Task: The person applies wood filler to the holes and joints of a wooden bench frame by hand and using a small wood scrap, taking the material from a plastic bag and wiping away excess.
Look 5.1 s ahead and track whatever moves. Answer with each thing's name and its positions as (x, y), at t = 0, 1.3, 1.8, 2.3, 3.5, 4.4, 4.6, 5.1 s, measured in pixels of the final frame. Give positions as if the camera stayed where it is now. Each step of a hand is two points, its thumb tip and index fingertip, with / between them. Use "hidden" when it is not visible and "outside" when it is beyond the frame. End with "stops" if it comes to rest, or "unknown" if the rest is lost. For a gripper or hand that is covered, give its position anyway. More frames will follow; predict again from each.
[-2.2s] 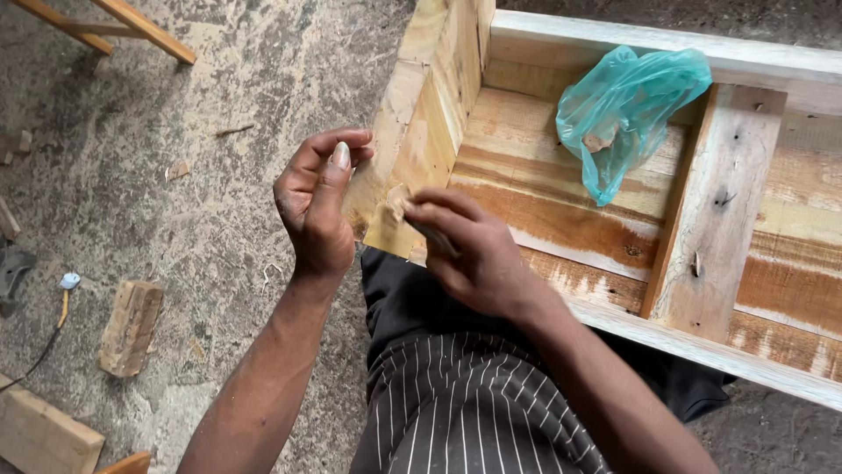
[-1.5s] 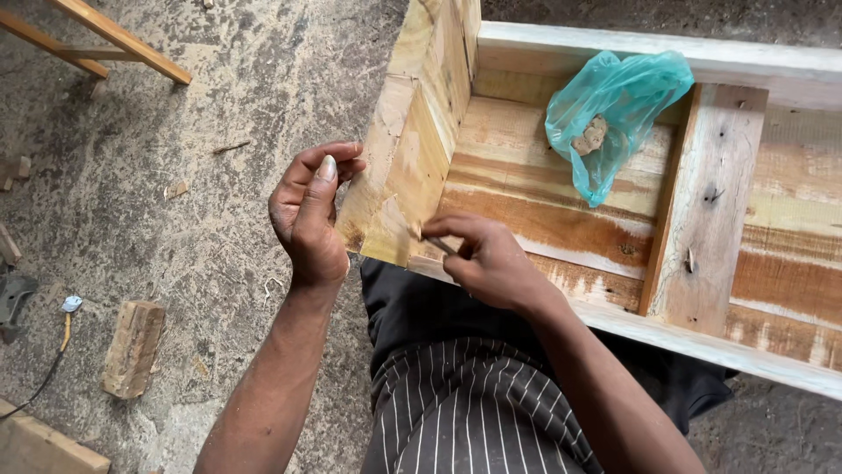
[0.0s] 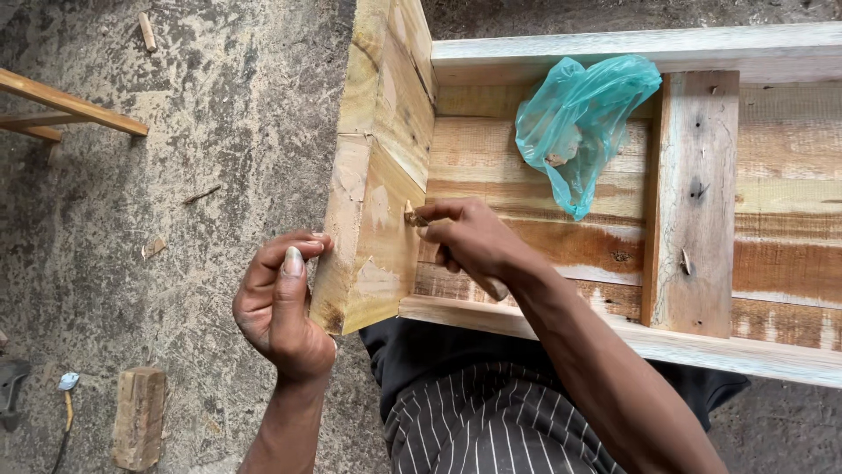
putty knife with wooden handle: (454, 253) (450, 209) (448, 215) (448, 215) (442, 230) (451, 226) (440, 229) (431, 252)
left hand: (293, 260)/(317, 254) (284, 268)/(303, 268) (285, 269)/(309, 266) (285, 269)/(309, 268) (284, 274)/(309, 272) (287, 270)/(315, 270) (284, 270)/(313, 270) (314, 272)/(343, 274)
right hand: (430, 235)/(414, 223) (448, 216)/(437, 196) (449, 223)/(437, 203) (444, 214)/(429, 196) (432, 208)/(417, 199) (437, 193)/(423, 182) (424, 210)/(412, 198) (408, 206)/(403, 201)

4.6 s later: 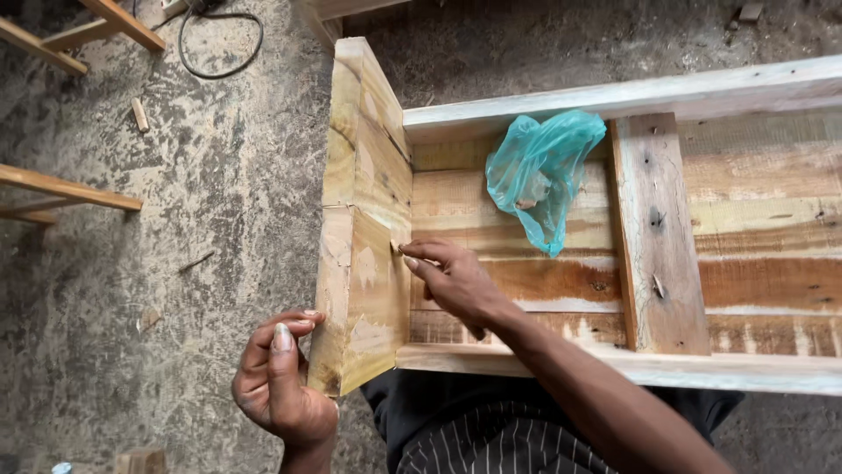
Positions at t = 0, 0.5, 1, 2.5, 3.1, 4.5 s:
putty knife with wooden handle: (426, 276) (420, 300) (430, 265) (400, 266) (407, 227) (457, 233)
left hand: (281, 337)/(309, 333) (309, 338)/(336, 335) (325, 346)/(356, 344) (307, 347)/(343, 343) (309, 351)/(343, 354) (303, 349)/(334, 352)
right hand: (409, 261)/(397, 250) (394, 260)/(389, 255) (406, 234)/(396, 226) (372, 238)/(366, 226) (408, 243)/(401, 238) (427, 219)/(406, 217)

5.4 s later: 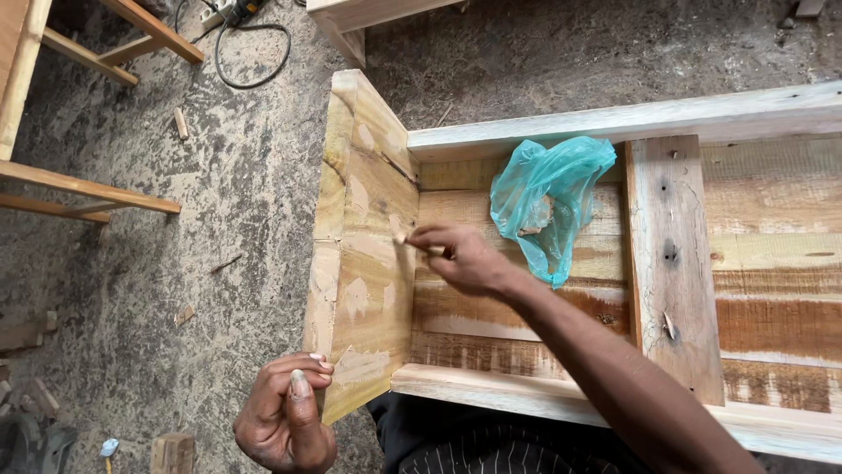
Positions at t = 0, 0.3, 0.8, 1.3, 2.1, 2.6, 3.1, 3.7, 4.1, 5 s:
putty knife with wooden handle: (426, 249) (428, 251) (429, 239) (421, 248) (432, 220) (431, 244) (381, 244) (384, 234) (413, 246) (386, 241)
right hand: (427, 258)/(405, 246) (425, 253)/(406, 242) (422, 244)/(417, 226) (419, 254)/(416, 233) (409, 211)/(427, 212) (395, 238)/(428, 216) (379, 255)/(375, 228) (392, 244)/(373, 229) (418, 256)/(403, 248) (394, 257)/(372, 244)

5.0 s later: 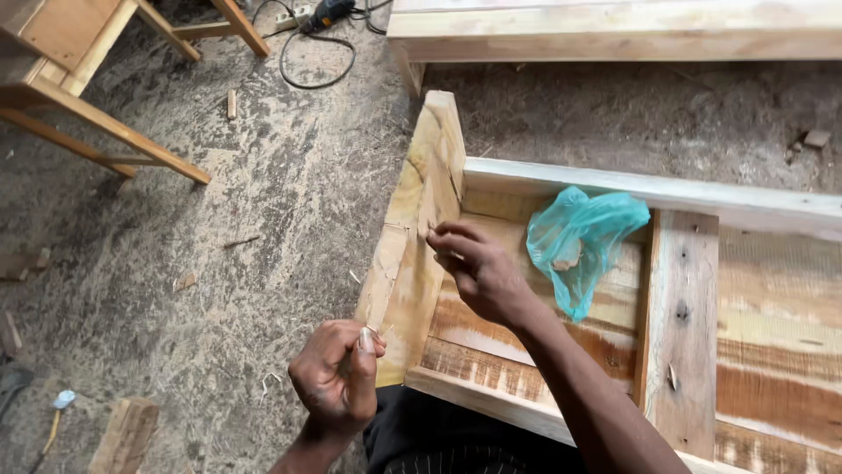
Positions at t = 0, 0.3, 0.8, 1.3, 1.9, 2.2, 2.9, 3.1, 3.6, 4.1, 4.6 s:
putty knife with wooden handle: (439, 242) (443, 226) (443, 232) (451, 237) (453, 249) (446, 229) (471, 272) (470, 271) (456, 280) (479, 292) (487, 385)
left hand: (362, 343)/(378, 356) (360, 337)/(375, 359) (356, 348)/(375, 363) (357, 339)/(373, 359) (357, 341)/(376, 365) (352, 337)/(371, 358) (350, 339)/(369, 362) (351, 338)/(368, 360) (350, 338)/(367, 361) (346, 340)/(364, 361) (339, 318)/(355, 318)
right hand: (443, 257)/(427, 242) (435, 227)/(425, 214) (444, 241)/(429, 228) (460, 246)/(441, 238) (462, 259)/(444, 252) (457, 241)/(436, 229) (472, 277)/(459, 264) (470, 268)/(456, 254) (454, 280)/(442, 266) (449, 265)/(431, 261) (484, 389)/(481, 365)

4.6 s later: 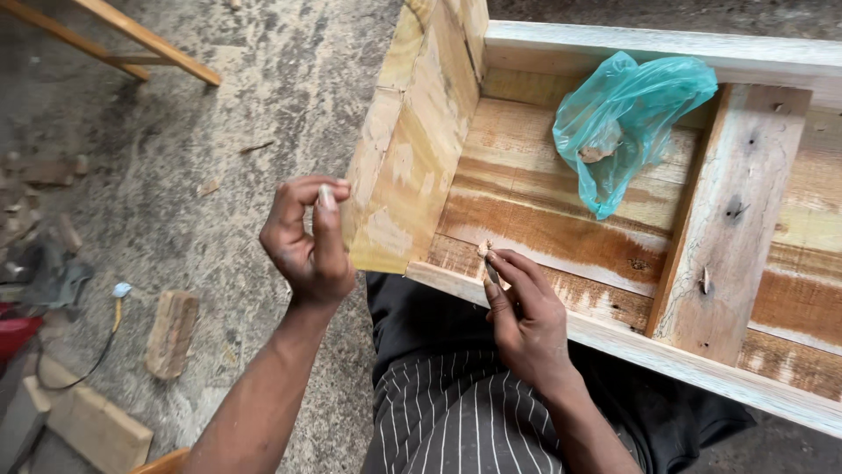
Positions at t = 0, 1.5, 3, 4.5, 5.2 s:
putty knife with wooden handle: (496, 279) (420, 298) (434, 302) (414, 310) (484, 346)
left hand: (325, 193)/(347, 197) (315, 153)/(290, 114) (319, 153)/(339, 110) (316, 161)/(337, 128) (344, 168)/(344, 137)
right hand: (492, 284)/(490, 259) (413, 306)/(411, 273) (388, 262)/(383, 253) (415, 323)/(400, 305) (487, 359)/(477, 330)

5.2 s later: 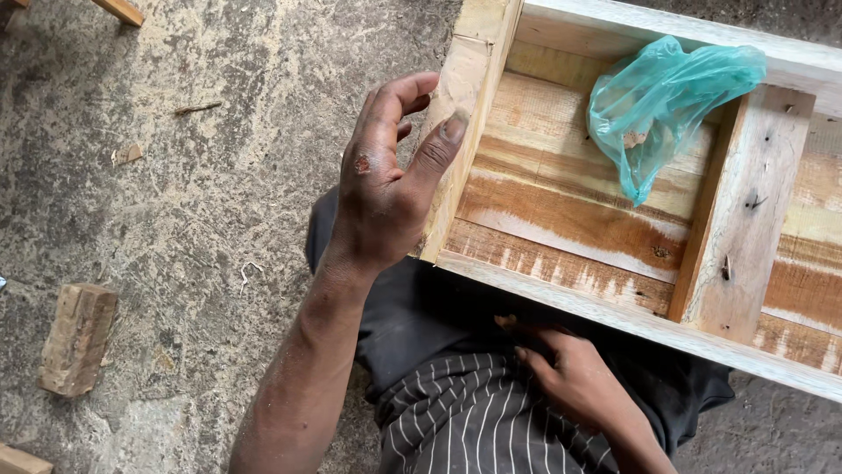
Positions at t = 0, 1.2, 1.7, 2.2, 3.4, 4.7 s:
putty knife with wooden handle: (516, 337) hidden (509, 369) (588, 102) (551, 61) (538, 39)
left hand: (455, 124)/(439, 84) (443, 118)/(434, 81) (476, 117)/(445, 58) outside outside outside
right hand: (521, 350)/(504, 320) (540, 357)/(536, 355) (520, 371)/(520, 384) (590, 113)/(574, 52) (544, 23)/(546, 26) (539, 44)/(541, 38)

